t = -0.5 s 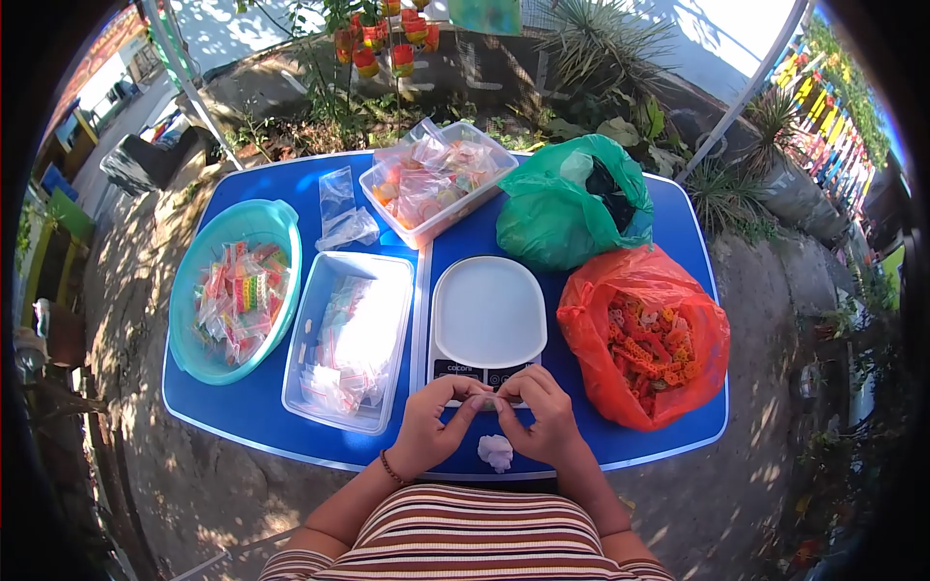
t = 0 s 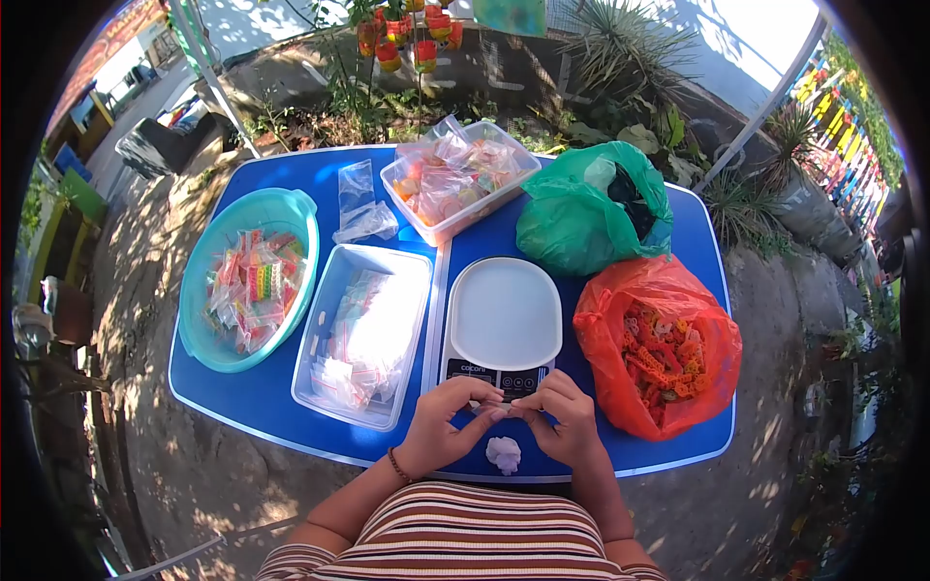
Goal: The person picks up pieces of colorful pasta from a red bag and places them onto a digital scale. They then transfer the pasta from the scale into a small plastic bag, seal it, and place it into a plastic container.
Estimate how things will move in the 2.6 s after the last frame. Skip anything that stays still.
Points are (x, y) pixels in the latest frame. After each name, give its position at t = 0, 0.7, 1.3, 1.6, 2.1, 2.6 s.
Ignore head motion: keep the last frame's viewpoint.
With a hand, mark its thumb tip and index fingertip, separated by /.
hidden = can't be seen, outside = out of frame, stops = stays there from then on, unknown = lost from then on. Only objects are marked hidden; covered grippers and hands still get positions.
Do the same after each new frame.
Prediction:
small clear plastic bag of pasta: (498, 408) (482, 393) (300, 349) (270, 291) hidden hidden
left hand: (497, 410)/(496, 403) (473, 406)/(474, 379) (308, 390)/(302, 368) (284, 345)/(256, 306) (498, 399)/(512, 365) (617, 420)/(652, 394)
right hand: (513, 412)/(519, 406) (502, 403)/(492, 384) (334, 384)/(314, 363) (310, 364)/(279, 300) (539, 391)/(549, 362) (652, 415)/(663, 398)

